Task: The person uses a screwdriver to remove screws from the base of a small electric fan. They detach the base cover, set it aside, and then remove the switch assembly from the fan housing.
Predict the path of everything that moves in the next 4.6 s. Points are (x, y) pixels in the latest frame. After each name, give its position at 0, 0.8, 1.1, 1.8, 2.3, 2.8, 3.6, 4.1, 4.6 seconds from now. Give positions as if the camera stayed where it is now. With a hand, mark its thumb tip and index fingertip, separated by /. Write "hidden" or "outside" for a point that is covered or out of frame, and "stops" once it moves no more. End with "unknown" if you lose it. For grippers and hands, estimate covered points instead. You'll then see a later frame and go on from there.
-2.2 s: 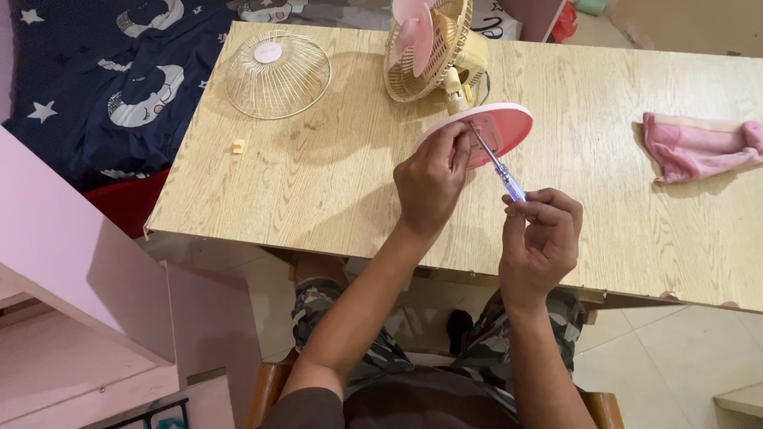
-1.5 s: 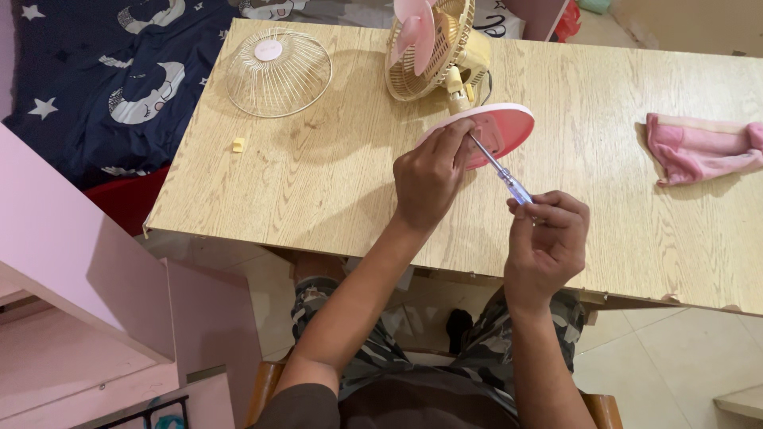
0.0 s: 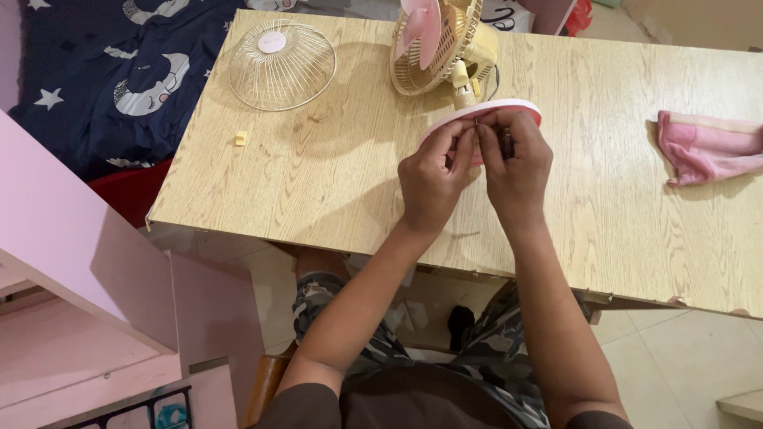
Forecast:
screwdriver with clear blue handle: (505, 142) (410, 173) (379, 183) (427, 193) hidden hidden hidden hidden (562, 182)
small silver screw: (476, 123) (390, 183) (333, 184) (385, 195) (528, 192) (572, 149) (571, 140) (574, 134) (574, 134)
left hand: (475, 133)/(468, 121) (395, 185)/(396, 182) (341, 184)/(333, 178) (392, 198)/(384, 197) (519, 197)/(513, 188) (559, 170)/(558, 147) (545, 172)/(552, 146) (538, 193)/(549, 183) (456, 170)/(432, 148)
right hand: (483, 125)/(489, 124) (403, 187)/(409, 177) (355, 185)/(359, 176) (404, 194)/(406, 188) (529, 191)/(532, 182) (570, 152)/(571, 143) (571, 142)/(572, 135) (642, 127)/(635, 110) (590, 165)/(594, 158)

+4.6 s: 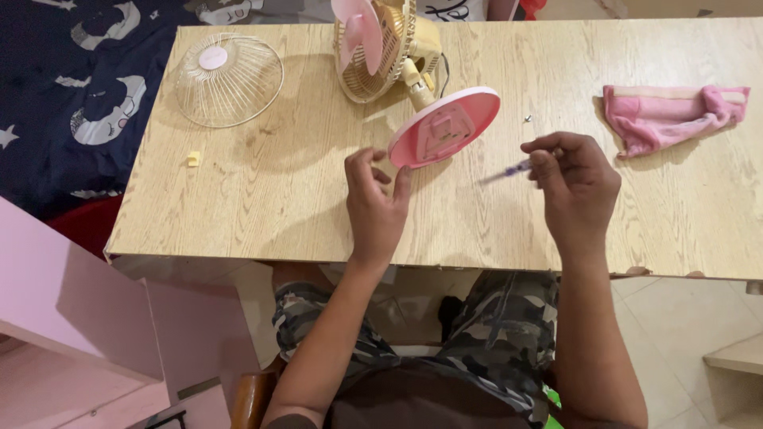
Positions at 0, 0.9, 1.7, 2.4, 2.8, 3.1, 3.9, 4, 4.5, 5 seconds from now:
small pink and cream electric fan: (415, 81) (396, 86) stops
screwdriver with clear blue handle: (513, 170) (434, 205) (462, 194) (459, 194) stops
left hand: (409, 168)/(381, 149) (357, 157)/(344, 141) (452, 220)/(458, 176) (450, 223)/(452, 176) (450, 221)/(453, 176) (449, 221)/(450, 176) (447, 210)/(463, 181) (447, 208)/(465, 182) (435, 201)/(446, 178) (355, 138)/(351, 121)
right hand: (537, 150)/(541, 143) (447, 222)/(453, 203) (463, 207)/(475, 199) (460, 209)/(472, 207) (456, 207)/(468, 203) (450, 209)/(464, 199) (461, 215)/(467, 206) (462, 214)/(468, 205) (453, 217)/(459, 204) (460, 207)/(466, 194)

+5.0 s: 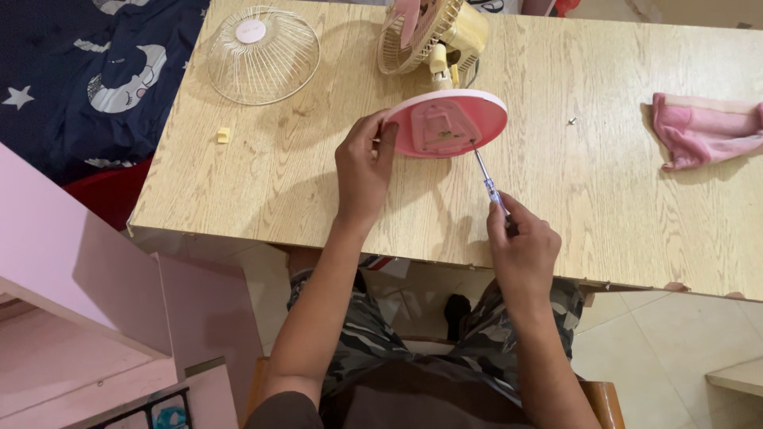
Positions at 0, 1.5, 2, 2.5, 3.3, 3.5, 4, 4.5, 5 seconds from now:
screwdriver with clear blue handle: (490, 186) (508, 184) (507, 185) (508, 187) (506, 186) (506, 187) (508, 188) (508, 187) (505, 193)
left hand: (395, 126)/(392, 108) (489, 216)/(512, 181) (503, 200)/(521, 178) (509, 202)/(516, 180) (499, 209)/(519, 190) (499, 208)/(514, 190) (501, 208)/(519, 189) (501, 208)/(518, 188) (502, 201)/(511, 188)
right hand: (495, 204)/(501, 192) (512, 208)/(524, 208) (517, 217)/(527, 215) (513, 220)/(531, 215) (510, 224)/(523, 217) (510, 226)/(521, 217) (510, 232)/(509, 224) (513, 225)/(519, 221) (513, 225)/(521, 211)

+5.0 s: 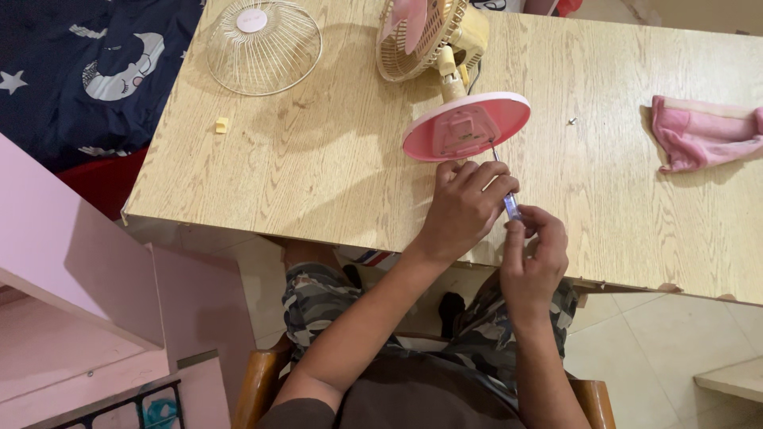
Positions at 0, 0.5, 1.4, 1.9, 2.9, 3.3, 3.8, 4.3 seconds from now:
screwdriver with clear blue handle: (507, 191) (509, 191) (515, 191) (509, 193) (491, 194) (478, 197) (463, 197) (446, 181)
left hand: (504, 199)/(513, 185) (502, 202)/(517, 187) (504, 200)/(518, 184) (505, 199)/(514, 185) (490, 198)/(491, 185) (475, 206)/(479, 193) (455, 203)/(462, 192) (449, 189)/(446, 177)
right hand: (514, 222)/(522, 209) (509, 230)/(511, 220) (510, 227)/(522, 213) (509, 226)/(521, 218) (494, 141)/(491, 162) (494, 140)/(490, 151) (495, 139)/(495, 144) (496, 136)/(486, 150)

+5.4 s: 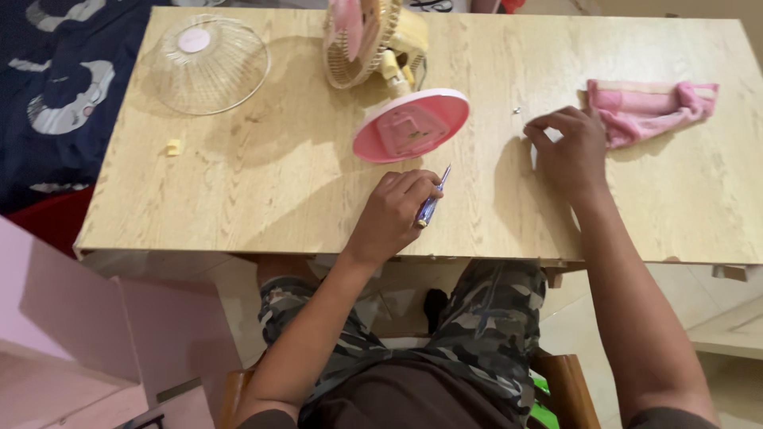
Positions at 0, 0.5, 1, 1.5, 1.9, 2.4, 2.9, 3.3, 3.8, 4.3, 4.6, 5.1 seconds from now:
screwdriver with clear blue handle: (435, 197) (510, 155) (494, 162) (494, 162) (494, 165) (494, 162) (494, 162) (498, 163) (472, 182) (432, 197) (430, 201) (424, 197)
left hand: (425, 206)/(434, 193) (496, 168)/(508, 154) (482, 167)/(493, 155) (482, 168)/(495, 157) (481, 174)/(496, 162) (482, 174)/(494, 162) (486, 168)/(495, 158) (487, 167)/(499, 158) (467, 199)/(481, 182) (427, 210)/(438, 192) (422, 218)/(438, 195) (422, 212)/(432, 194)
right hand: (529, 130)/(531, 126) (533, 120)/(535, 115) (528, 127)/(531, 119) (531, 129)/(534, 124) (537, 115)/(540, 111) (527, 121)/(531, 116) (529, 123)/(532, 116) (540, 135)/(550, 114) (483, 204)/(492, 187) (437, 219)/(452, 211) (432, 224)/(446, 218) (427, 221)/(441, 215)

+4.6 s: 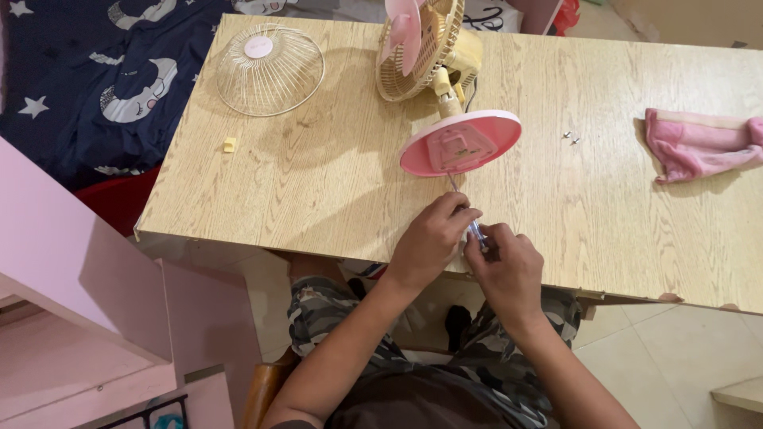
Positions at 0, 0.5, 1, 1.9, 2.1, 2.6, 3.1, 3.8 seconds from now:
small pink and cream electric fan: (446, 93) (446, 93) (446, 93) (446, 93) (446, 93) (445, 89) (452, 105) (439, 121)
screwdriver with clear blue handle: (469, 214) (462, 210) (462, 209) (455, 209) (456, 209) (460, 209) (482, 217) (445, 236)
left hand: (460, 231)/(478, 210) (460, 225)/(472, 208) (457, 226)/(470, 206) (452, 225)/(466, 206) (450, 218)/(463, 204) (413, 164)/(401, 146) (430, 175)/(425, 173) (401, 192)/(397, 181)
right hand: (468, 237)/(483, 233) (464, 234)/(478, 229) (463, 234)/(476, 226) (457, 236)/(465, 225) (458, 238)/(463, 217) (461, 230)/(467, 218) (486, 234)/(491, 221) (446, 258)/(448, 237)

